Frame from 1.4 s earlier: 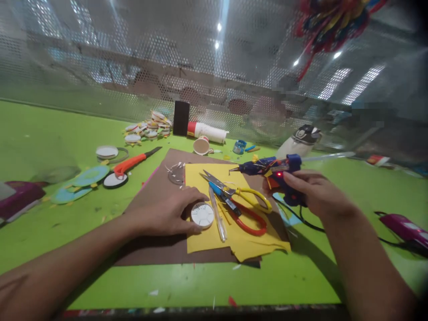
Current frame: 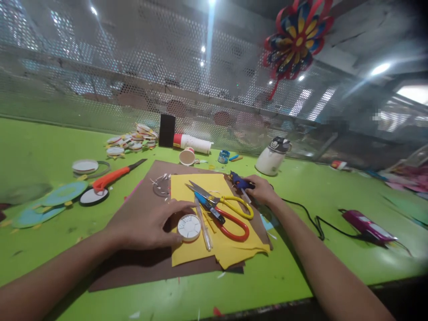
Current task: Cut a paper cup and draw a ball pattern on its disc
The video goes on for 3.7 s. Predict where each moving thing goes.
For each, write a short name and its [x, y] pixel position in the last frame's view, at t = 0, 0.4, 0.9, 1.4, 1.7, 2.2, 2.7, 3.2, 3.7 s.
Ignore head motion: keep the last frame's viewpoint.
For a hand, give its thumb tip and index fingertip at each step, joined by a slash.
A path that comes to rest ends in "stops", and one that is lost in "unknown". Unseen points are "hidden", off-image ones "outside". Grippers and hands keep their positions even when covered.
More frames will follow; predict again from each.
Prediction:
clear white pen: [203, 226] [203, 226] [201, 216] [209, 226] stops
left hand: [183, 238]/[194, 207] [190, 243]/[194, 207] [187, 246]/[192, 221] [191, 250]/[190, 223] [184, 248]/[192, 219] [192, 241]/[190, 223] [186, 244]/[191, 218] [187, 243]/[191, 213] [189, 244]/[192, 219]
right hand: [247, 190]/[242, 181] [237, 185]/[232, 183] [210, 232]/[208, 235] [220, 223]/[215, 227] [251, 186]/[247, 188] [260, 180]/[265, 189] [250, 184]/[252, 186] [246, 179]/[249, 181] [243, 184]/[243, 180]

